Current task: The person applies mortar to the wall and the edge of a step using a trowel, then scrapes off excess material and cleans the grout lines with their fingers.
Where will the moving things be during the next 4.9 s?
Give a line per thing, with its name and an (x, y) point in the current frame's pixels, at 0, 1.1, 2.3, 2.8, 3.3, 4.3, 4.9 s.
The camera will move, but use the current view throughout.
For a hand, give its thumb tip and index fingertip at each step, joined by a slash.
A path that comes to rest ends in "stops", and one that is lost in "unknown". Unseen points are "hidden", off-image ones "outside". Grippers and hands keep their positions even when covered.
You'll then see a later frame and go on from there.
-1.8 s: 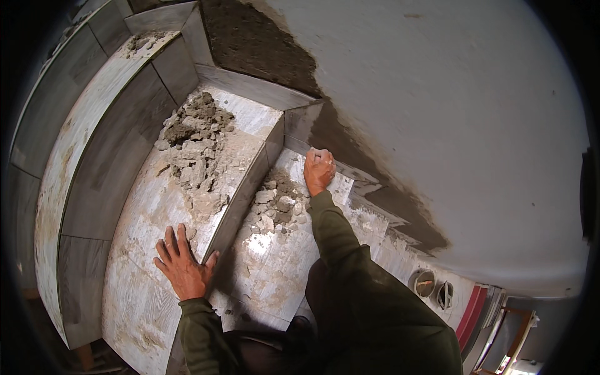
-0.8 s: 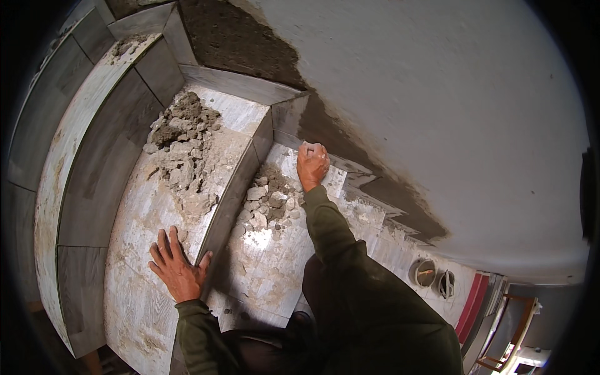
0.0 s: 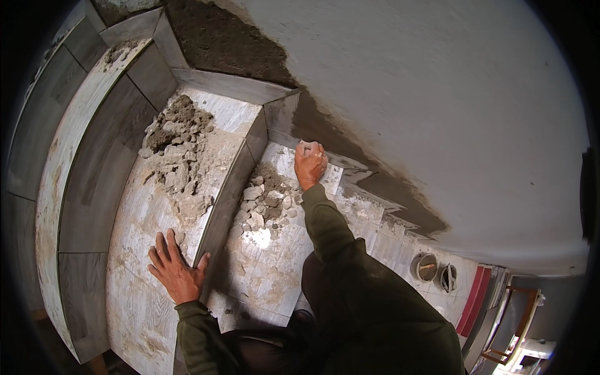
small thin scraping tool: (307, 149) (309, 151) (312, 151) (315, 152) (316, 152) (319, 154) (322, 156)
right hand: (302, 144)/(305, 148) (305, 146)/(309, 150) (309, 147)/(313, 151) (311, 148)/(315, 152) (313, 149)/(317, 153) (316, 150)/(321, 154) (318, 152)/(324, 156)

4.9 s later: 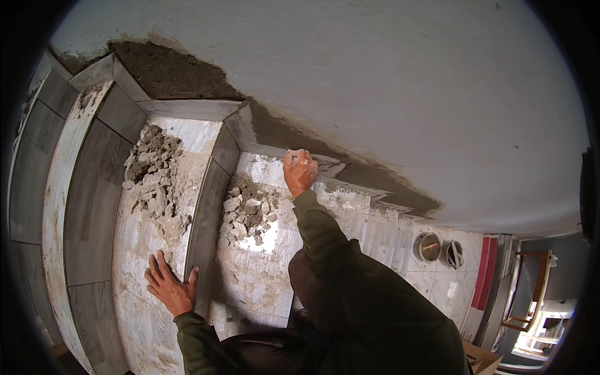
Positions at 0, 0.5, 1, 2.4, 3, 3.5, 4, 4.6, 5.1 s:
small thin scraping tool: (293, 157) (297, 157) (300, 157) hidden (313, 161) (316, 162) (320, 162) (327, 164) (331, 165)

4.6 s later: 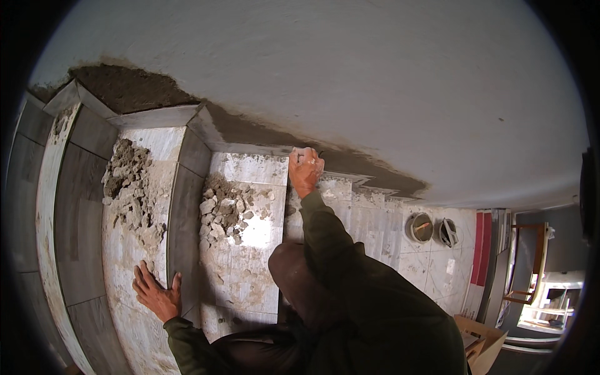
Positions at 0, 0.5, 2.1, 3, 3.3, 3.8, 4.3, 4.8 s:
small thin scraping tool: (300, 155) (304, 155) (318, 158) (329, 168) (323, 164) (319, 159) stops
right hand: (295, 152)/(300, 155) (299, 152)/(304, 156) (313, 153)/(318, 158) (322, 164)/(326, 167) (316, 159)/(319, 162) (313, 155)/(316, 157) (315, 154)/(320, 156) (318, 154)/(321, 155)

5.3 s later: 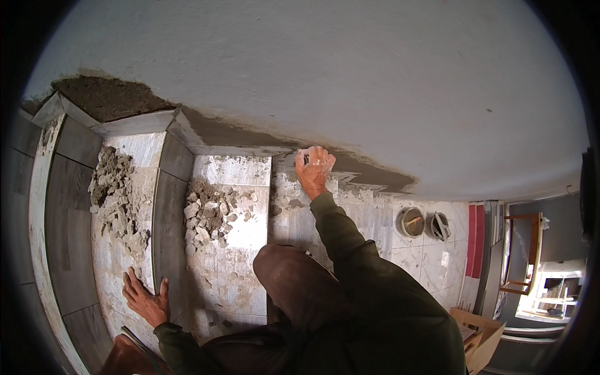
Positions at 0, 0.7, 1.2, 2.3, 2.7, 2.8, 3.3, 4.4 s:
small thin scraping tool: (306, 157) (307, 157) (309, 157) (316, 155) (317, 154) (318, 154) (320, 153) (312, 167)
right hand: (302, 153)/(306, 154) (303, 153)/(307, 154) (304, 153)/(309, 155) (308, 151)/(313, 155) (310, 150)/(316, 153) (310, 150)/(316, 153) (313, 148)/(319, 152) (307, 167)/(309, 164)

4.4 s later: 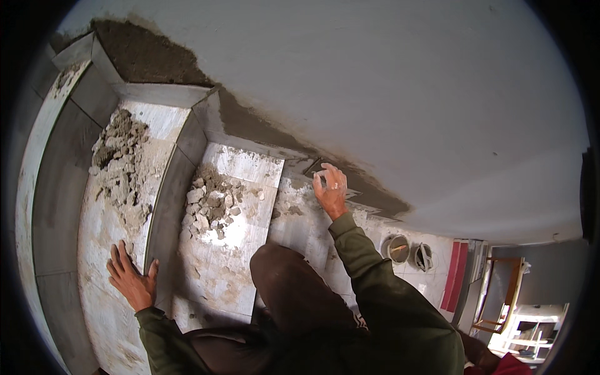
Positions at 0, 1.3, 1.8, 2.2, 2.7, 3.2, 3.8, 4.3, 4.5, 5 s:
small thin scraping tool: (322, 177) (315, 187) (320, 172) (279, 165) (241, 150) (232, 147) (230, 139) (220, 147) (209, 166) (214, 207)
left hand: (150, 264)/(118, 242) (150, 263)/(118, 242) (150, 263)/(118, 243) (153, 265)/(118, 243) (158, 267)/(123, 244) (159, 263)/(123, 242) (156, 261)/(122, 242) (153, 258)/(118, 243) (150, 260)/(124, 249) (178, 194)/(191, 191)
right hand: (317, 176)/(319, 174) (306, 184)/(308, 183) (316, 165)/(317, 169) (272, 159)/(276, 162) (233, 146)/(238, 149) (231, 144)/(232, 146) (229, 138)/(229, 140) (221, 145)/(222, 150) (211, 168)/(212, 173) (217, 210)/(218, 209)

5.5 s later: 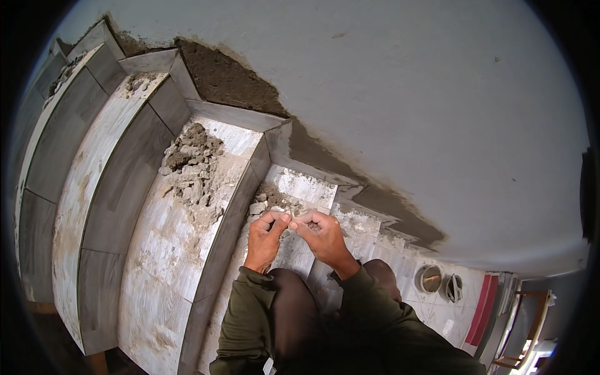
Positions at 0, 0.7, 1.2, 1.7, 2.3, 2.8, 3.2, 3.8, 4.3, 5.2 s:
small thin scraping tool: (290, 220) (295, 192) (293, 167) (305, 174) (301, 167) (300, 167) (301, 168) (300, 168) (298, 167) (305, 170)
left hand: (285, 215)/(291, 220) (186, 184)/(173, 178) (168, 206)/(158, 196) (164, 207)/(156, 198) stops
right hand: (294, 224)/(294, 223) (295, 193)/(293, 195) (291, 165)/(290, 167) (296, 169)/(297, 171) (295, 164)/(297, 165) (294, 164)/(296, 165) (297, 164)/(300, 166) (296, 162)/(297, 166) (295, 162)/(297, 166) (302, 164)/(304, 168)

